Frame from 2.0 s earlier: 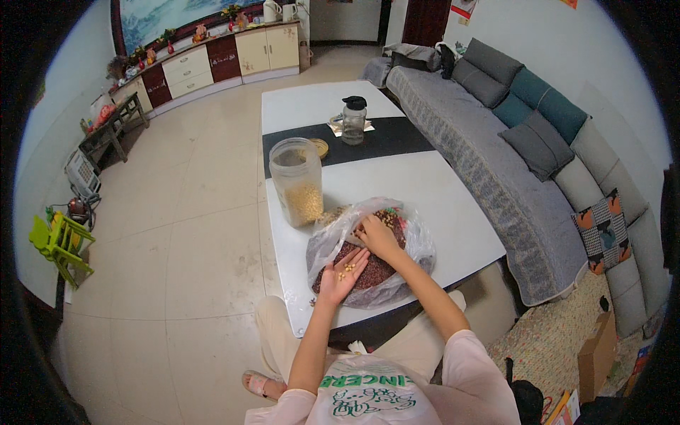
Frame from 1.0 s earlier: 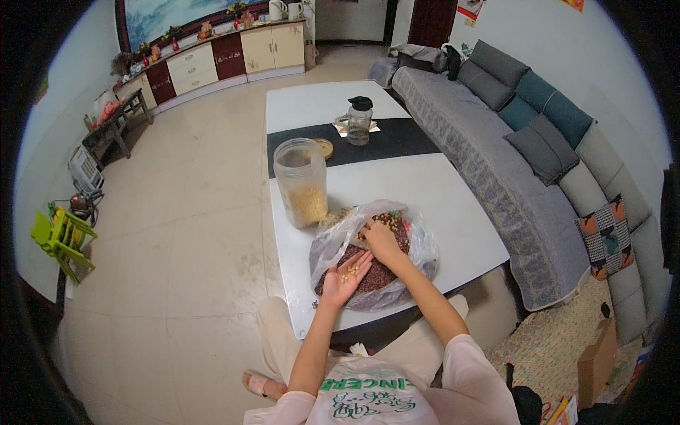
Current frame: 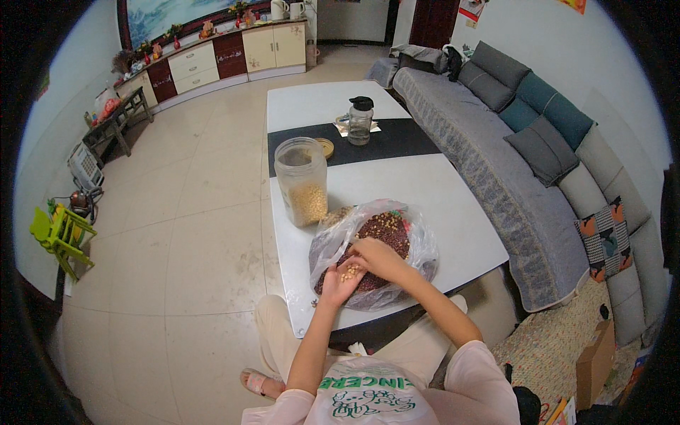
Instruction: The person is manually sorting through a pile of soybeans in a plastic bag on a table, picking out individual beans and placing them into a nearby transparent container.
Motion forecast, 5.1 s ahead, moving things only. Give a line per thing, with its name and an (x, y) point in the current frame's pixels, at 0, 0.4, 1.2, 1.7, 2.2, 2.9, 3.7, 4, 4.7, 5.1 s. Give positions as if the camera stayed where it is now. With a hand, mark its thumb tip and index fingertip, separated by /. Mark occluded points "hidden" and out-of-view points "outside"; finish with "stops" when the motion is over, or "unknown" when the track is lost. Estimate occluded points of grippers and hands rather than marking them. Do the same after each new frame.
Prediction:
right hand: (354, 259)/(356, 255) (372, 235)/(376, 227) (369, 237)/(373, 230) (366, 234)/(371, 230) (368, 245)/(372, 242) (369, 239)/(372, 234) (356, 268)/(357, 260) (377, 243)/(378, 239) (395, 229)/(398, 223) (395, 229)/(395, 223)

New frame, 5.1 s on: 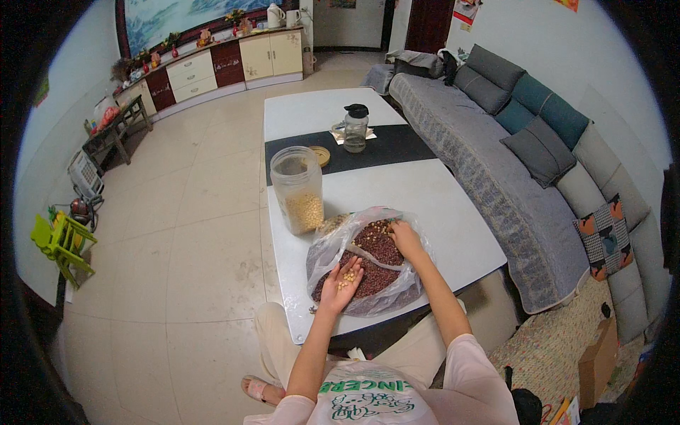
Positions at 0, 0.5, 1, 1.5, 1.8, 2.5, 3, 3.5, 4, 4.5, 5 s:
right hand: (392, 235)/(391, 229) (393, 234)/(393, 228) (382, 241)/(381, 238) (348, 277)/(347, 272) (352, 277)/(350, 271) (402, 242)/(404, 239) (398, 231)/(398, 229) (392, 231)/(393, 228) (391, 233)/(393, 229) (353, 271)/(351, 265) (393, 234)/(386, 229)

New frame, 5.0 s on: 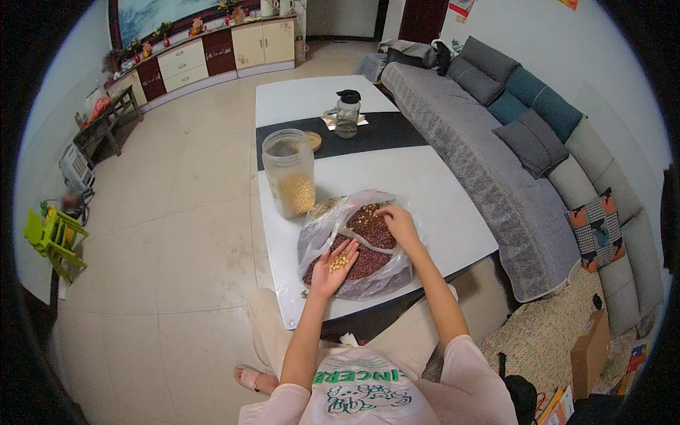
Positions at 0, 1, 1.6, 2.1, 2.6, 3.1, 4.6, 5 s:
right hand: (385, 218)/(378, 213) (386, 209)/(383, 206) (386, 209)/(381, 208) (386, 216)/(382, 214) (384, 220)/(376, 216) (359, 245)/(351, 241) (386, 212)/(389, 208) (375, 213)/(378, 208)

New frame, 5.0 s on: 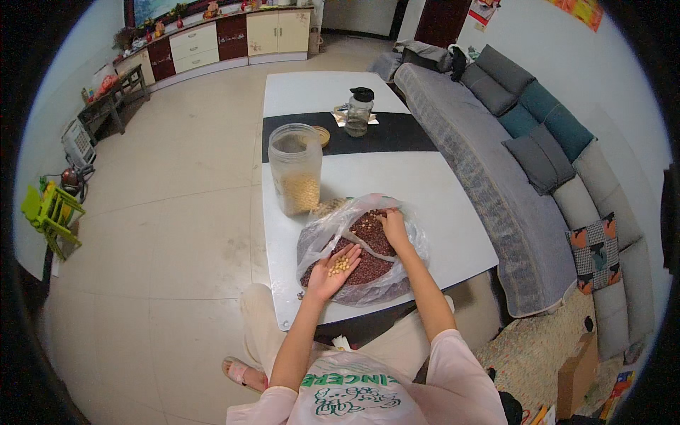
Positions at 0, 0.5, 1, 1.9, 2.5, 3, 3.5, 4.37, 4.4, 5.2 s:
right hand: (378, 216)/(382, 212) (381, 217)/(383, 215) (376, 230)/(378, 223) (385, 233)/(386, 228) (388, 218)/(389, 215) (380, 228)/(381, 224) (349, 260)/(350, 254) (381, 218)/(387, 217) (381, 218)/(387, 216) (357, 256)/(362, 250)

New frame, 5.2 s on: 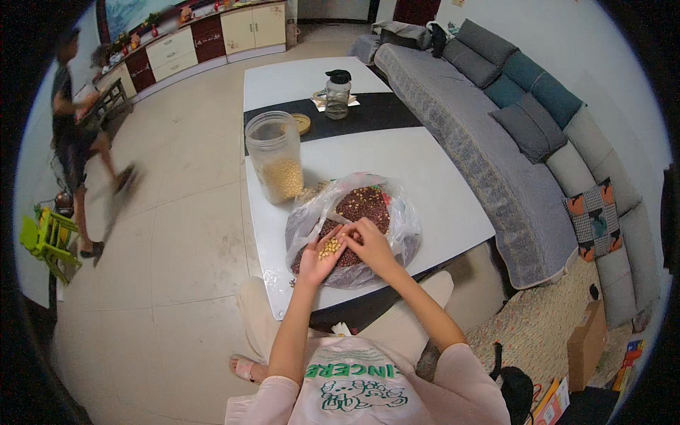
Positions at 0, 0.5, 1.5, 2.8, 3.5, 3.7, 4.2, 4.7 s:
right hand: (347, 237)/(351, 230) (391, 271)/(389, 268) (404, 231)/(404, 227) (368, 193)/(373, 193) (335, 245)/(341, 240) (337, 246)/(341, 239) (371, 201)/(374, 199) (360, 191)/(369, 192)

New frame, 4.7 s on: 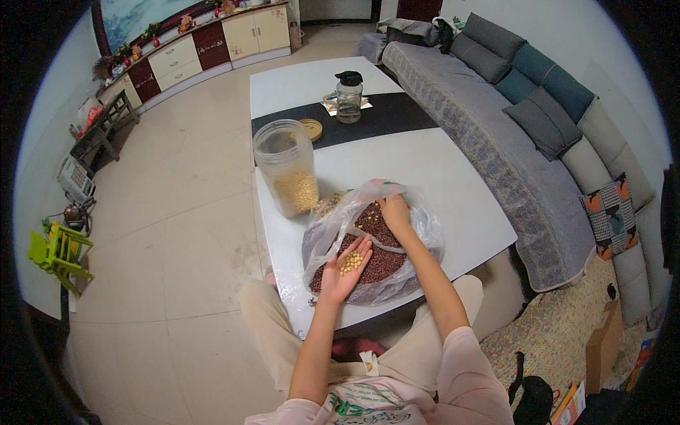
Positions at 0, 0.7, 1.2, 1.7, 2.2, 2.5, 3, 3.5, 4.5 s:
right hand: (376, 199)/(385, 199) (362, 252)/(359, 247) (381, 214)/(381, 209) (375, 215)/(380, 210) (369, 236)/(375, 228) (362, 252)/(364, 244) (370, 219)/(377, 215) (367, 232)/(371, 226) (381, 217)/(385, 211)

